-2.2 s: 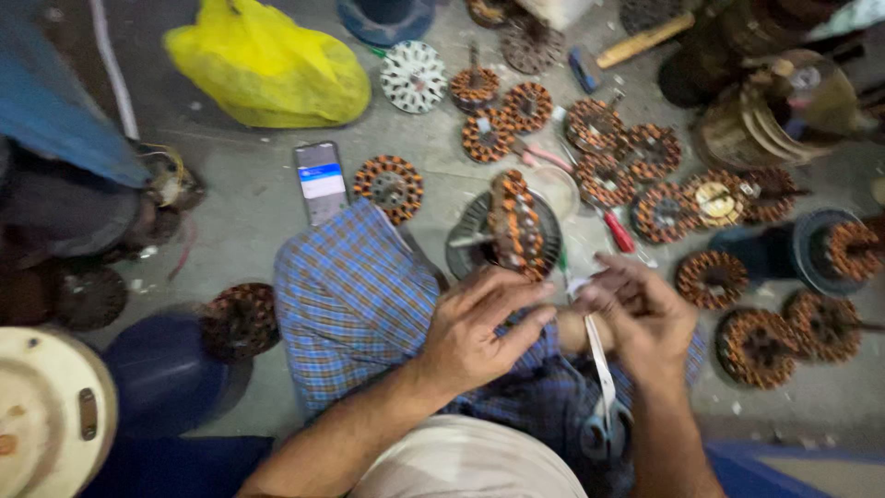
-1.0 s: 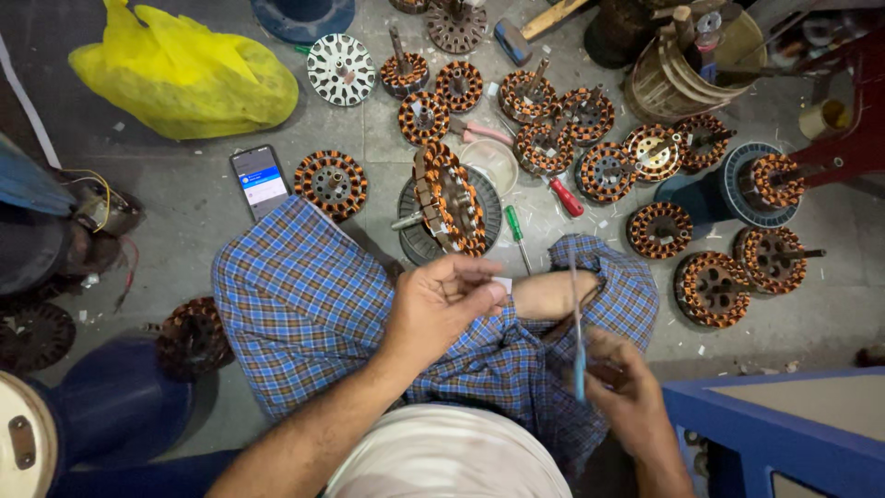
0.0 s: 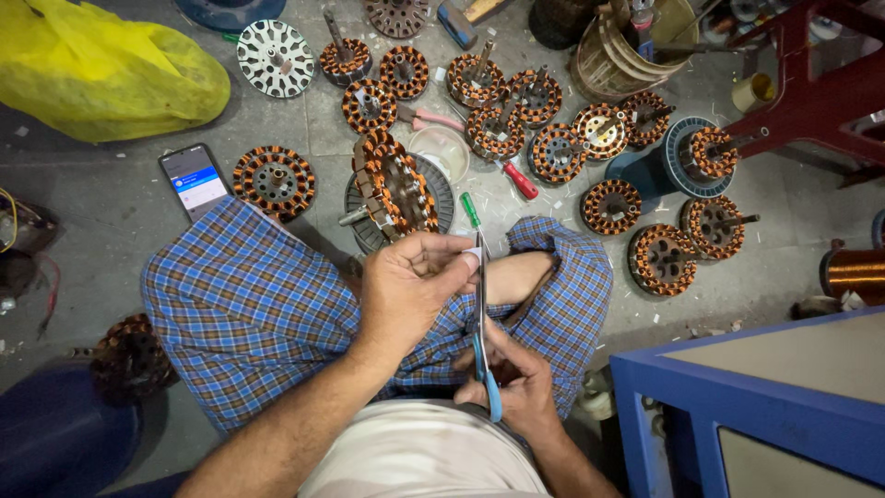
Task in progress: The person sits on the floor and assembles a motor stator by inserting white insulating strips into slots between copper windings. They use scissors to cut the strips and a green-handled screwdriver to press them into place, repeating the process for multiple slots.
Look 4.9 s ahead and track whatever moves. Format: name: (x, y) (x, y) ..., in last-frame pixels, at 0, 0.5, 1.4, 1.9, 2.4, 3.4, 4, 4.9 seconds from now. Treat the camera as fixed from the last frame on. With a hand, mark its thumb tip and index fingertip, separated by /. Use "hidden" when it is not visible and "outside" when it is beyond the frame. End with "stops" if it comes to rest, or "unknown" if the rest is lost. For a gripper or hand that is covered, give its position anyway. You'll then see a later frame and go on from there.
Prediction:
copper-wound motor stator: (396, 185) (396, 185) (396, 185) (396, 185) (396, 185) (396, 185) (396, 185) (393, 206)
small white insulating strip: (473, 256) (471, 256) (461, 309) (459, 312) (464, 318) (452, 316) (442, 313) (435, 267)
left hand: (471, 257)/(471, 245) (470, 260)/(468, 248) (455, 309)/(457, 294) (451, 317)/(456, 308) (455, 324)/(458, 310) (443, 324)/(443, 314) (439, 320)/(437, 308) (395, 274)/(355, 150)
right hand: (461, 400)/(485, 319) (456, 395)/(481, 315) (473, 316)/(472, 303) (471, 322)/(470, 306) (471, 327)/(473, 312) (459, 319)/(461, 310) (451, 325)/(453, 307) (441, 280)/(440, 260)

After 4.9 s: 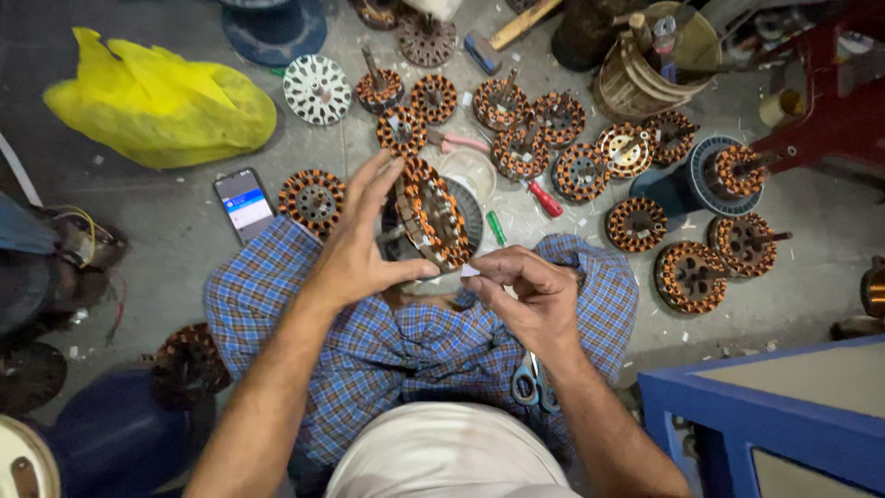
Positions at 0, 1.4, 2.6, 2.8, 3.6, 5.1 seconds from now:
small white insulating strip: (470, 271) (462, 214) (457, 213) stops
left hand: (432, 277)/(399, 161) (444, 229)/(444, 168) (439, 229)/(439, 173) stops
right hand: (476, 284)/(475, 264) (468, 228)/(472, 212) (464, 226)/(466, 210) stops

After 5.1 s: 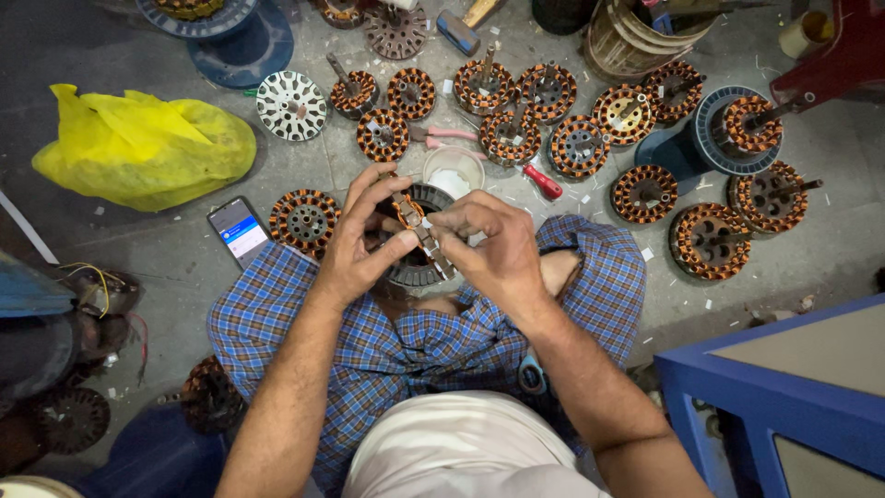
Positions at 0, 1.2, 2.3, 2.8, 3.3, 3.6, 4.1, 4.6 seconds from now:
copper-wound motor stator: (419, 228) (429, 227) (418, 235) (421, 237) (424, 236) (408, 232) (391, 244) (393, 245)
left hand: (413, 240)/(406, 183) (417, 247)/(410, 187) (416, 243)/(402, 170) (407, 240)/(403, 174) (403, 240)/(399, 181) (382, 248)/(372, 179) (352, 305)/(334, 198) (401, 308)/(362, 202)
right hand: (439, 235)/(435, 220) (438, 235)/(429, 220) (432, 226)/(424, 217) (425, 232)/(422, 219) (423, 231)/(420, 206) (434, 237)/(433, 217) (468, 307)/(465, 298) (504, 264)/(510, 255)

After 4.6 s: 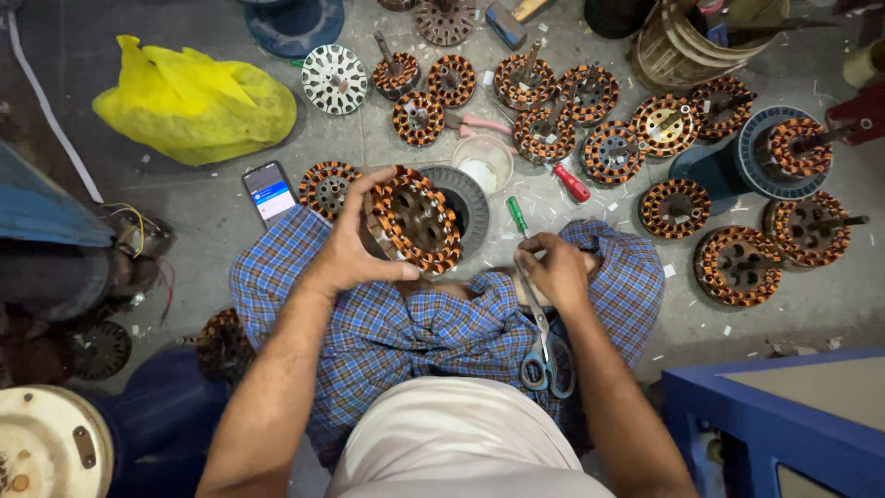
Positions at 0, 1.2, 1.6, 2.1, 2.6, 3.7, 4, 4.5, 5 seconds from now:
copper-wound motor stator: (413, 221) (421, 204) (421, 204) (421, 204) (421, 204) (434, 199) (460, 201) (453, 203) (450, 206)
green-handled screwdriver: (521, 225) (510, 220) (512, 217) (516, 211) (522, 206) (518, 229) (509, 216) (494, 234) (494, 224)
right hand: (520, 255)/(527, 247) (520, 219)/(524, 209) (511, 225)/(523, 208) (510, 224)/(529, 203) (519, 216)/(536, 196) (503, 238)/(522, 217) (492, 217)/(505, 203) (464, 226)/(462, 221) (462, 222)/(461, 220)

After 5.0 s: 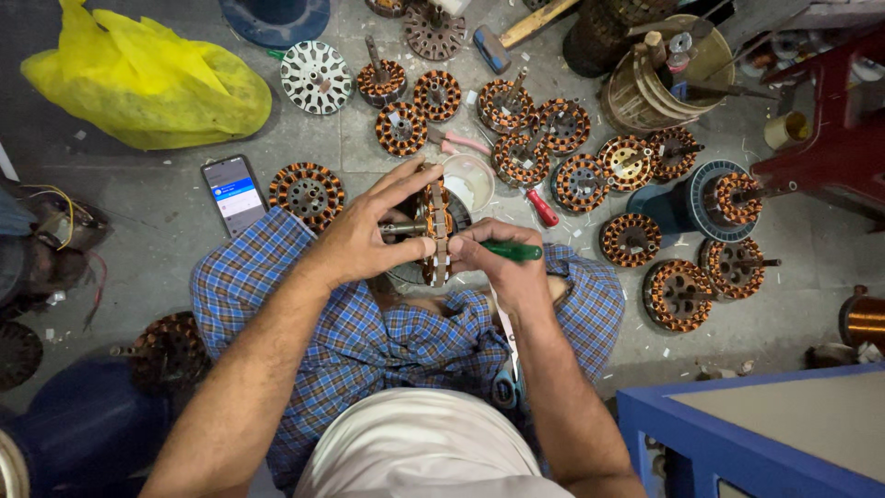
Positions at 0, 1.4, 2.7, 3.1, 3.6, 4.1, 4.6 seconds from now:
green-handled screwdriver: (495, 249) (491, 281) (500, 290) (499, 289) (504, 255) (511, 267) (499, 273)
right hand: (456, 244)/(455, 241) (455, 261)/(483, 254) (456, 256)/(470, 264) (456, 254)/(471, 260) (464, 245)/(474, 249) (467, 252)/(479, 253) (457, 248)/(472, 250)

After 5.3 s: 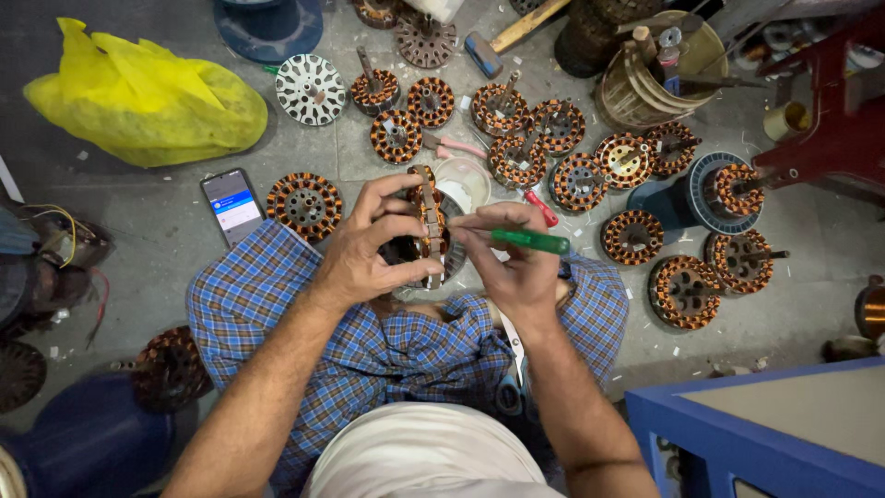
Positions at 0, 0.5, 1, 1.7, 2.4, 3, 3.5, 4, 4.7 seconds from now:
green-handled screwdriver: (509, 235) (488, 217) (505, 204) (513, 202) (500, 215) (524, 218) (482, 248) stops
left hand: (440, 276)/(424, 229) (439, 278)/(425, 228) (436, 274)/(425, 224) (439, 274)/(428, 226) (441, 274)/(427, 227) (416, 272)/(392, 172) (415, 268)/(388, 164) (411, 271)/(395, 164) (360, 174)/(361, 138)
right hand: (463, 236)/(486, 210) (453, 234)/(463, 210) (458, 221)/(483, 186) (464, 222)/(490, 188) (457, 230)/(481, 206) (516, 251)/(524, 223) (504, 251)/(510, 229) (492, 191)/(491, 182) (468, 170)/(461, 159)

